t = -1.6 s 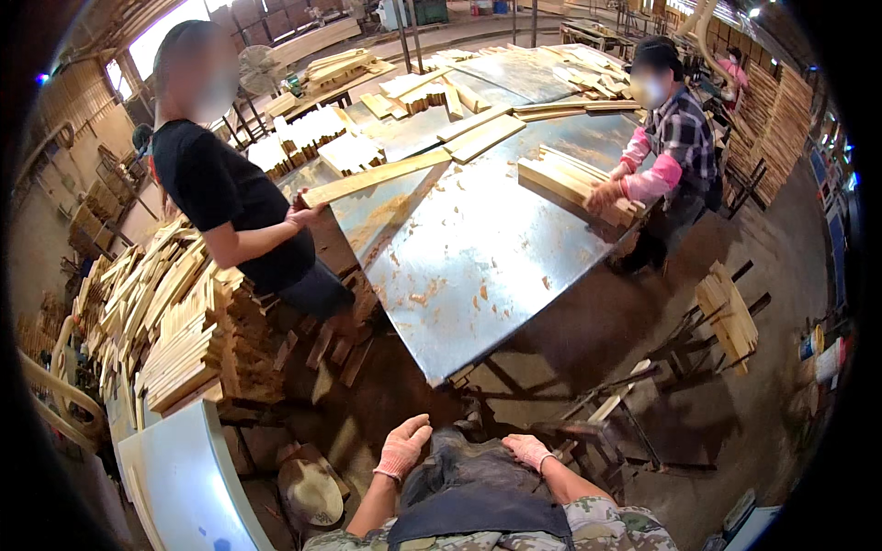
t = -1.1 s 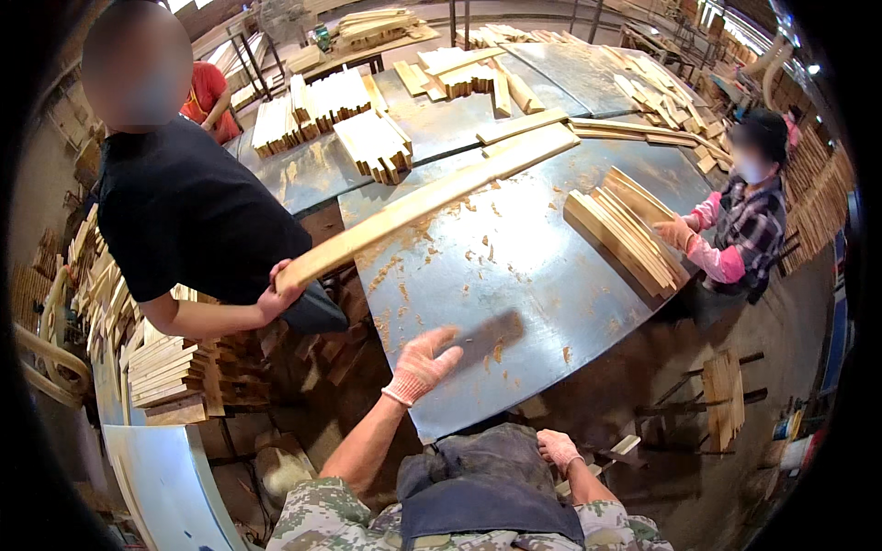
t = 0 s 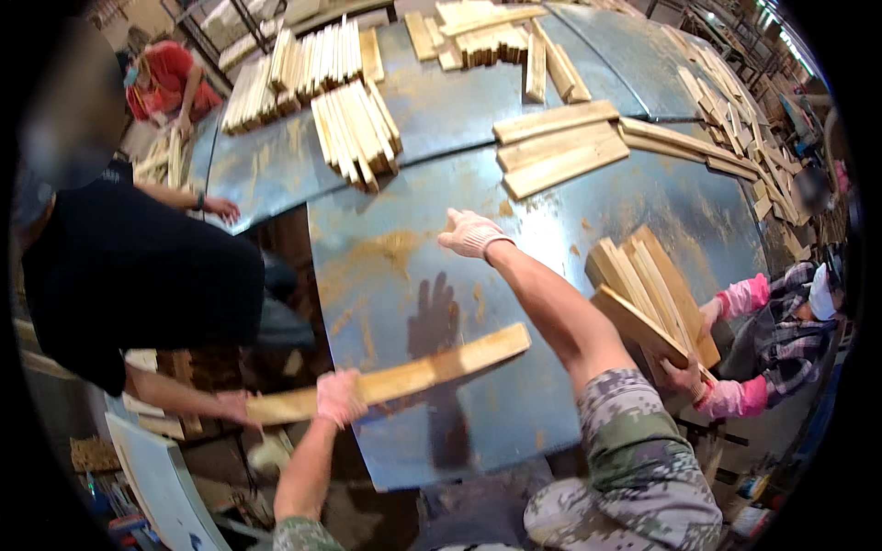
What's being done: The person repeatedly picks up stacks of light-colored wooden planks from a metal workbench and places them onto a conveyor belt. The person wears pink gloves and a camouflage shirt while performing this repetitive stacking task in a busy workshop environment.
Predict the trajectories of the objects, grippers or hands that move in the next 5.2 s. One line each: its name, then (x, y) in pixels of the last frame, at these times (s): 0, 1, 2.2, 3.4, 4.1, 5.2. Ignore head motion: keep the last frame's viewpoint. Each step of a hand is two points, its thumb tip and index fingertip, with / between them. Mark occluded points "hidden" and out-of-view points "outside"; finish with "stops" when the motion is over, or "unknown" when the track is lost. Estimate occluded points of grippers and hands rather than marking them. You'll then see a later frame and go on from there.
long wooden plank: (395, 380) (412, 223) (430, 223) (432, 199) stops
bundle of wooden planks: (645, 303) (645, 303) (645, 303) (645, 303) (631, 312) (584, 348)
pair of short wooden boards: (562, 158) (562, 158) (606, 187) (614, 192) (614, 192) hidden
left hand: (362, 402)/(356, 385) (377, 254)/(368, 228) (410, 235)/(409, 211) (489, 296)/(466, 262) (601, 389)/(584, 365) (597, 376)/(558, 351)
right hand: (442, 233)/(456, 212) (513, 332)/(515, 323) (564, 226)/(565, 206) (544, 461)/(551, 450) (673, 307)/(681, 304) (606, 347)/(605, 348)

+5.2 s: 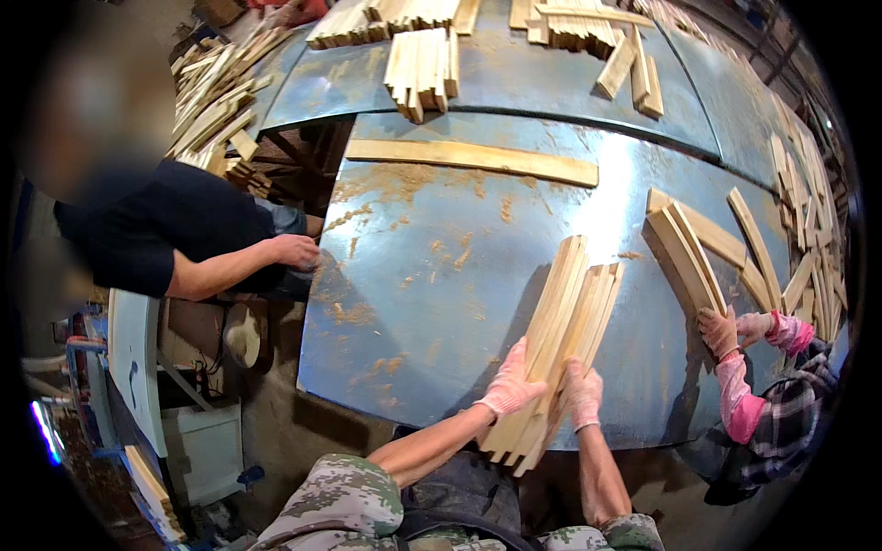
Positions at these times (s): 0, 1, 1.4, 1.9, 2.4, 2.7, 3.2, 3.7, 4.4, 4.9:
bundle of wooden planks: (551, 351) (211, 468) (154, 451) (147, 407) (144, 420) (145, 447) (147, 460) (141, 462) (147, 458) (139, 449)
left hand: (546, 384)/(520, 336) (204, 487)/(188, 468) (139, 469)/(136, 457) (133, 418)/(137, 414) (133, 424)/(138, 429) (142, 451)/(137, 456) (143, 460)/(141, 466) (135, 451)/(130, 452) (143, 454)/(133, 448) (144, 446)/(143, 437)
right hand: (572, 360)/(574, 364) (225, 470)/(234, 477) (150, 443)/(157, 438) (131, 398)/(144, 391) (125, 410)/(135, 405) (136, 444)/(141, 435) (140, 458)/(140, 441) (155, 481)/(155, 473) (156, 464)/(161, 454) (249, 437)/(265, 436)

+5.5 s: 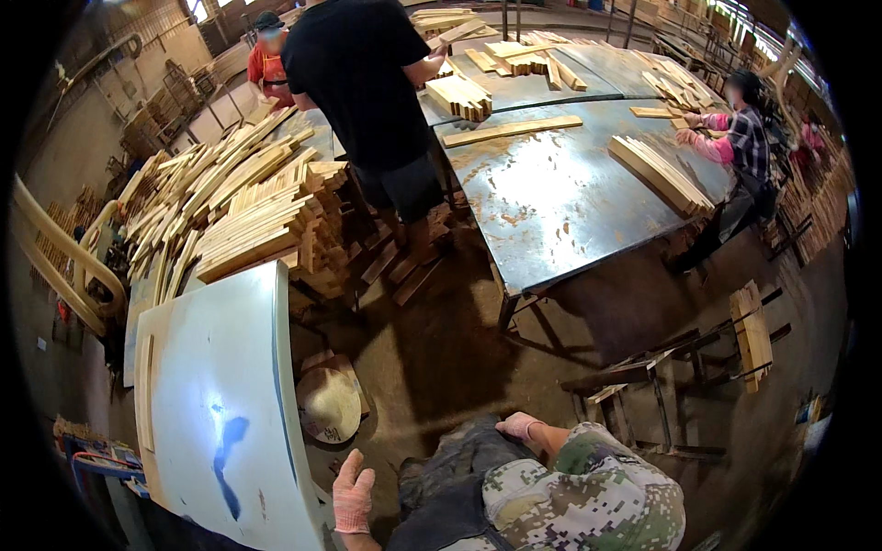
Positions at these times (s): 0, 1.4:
left hand: (370, 473)/(355, 453) (293, 439)/(276, 423)
right hand: (496, 427)/(506, 430) (476, 421)/(480, 429)

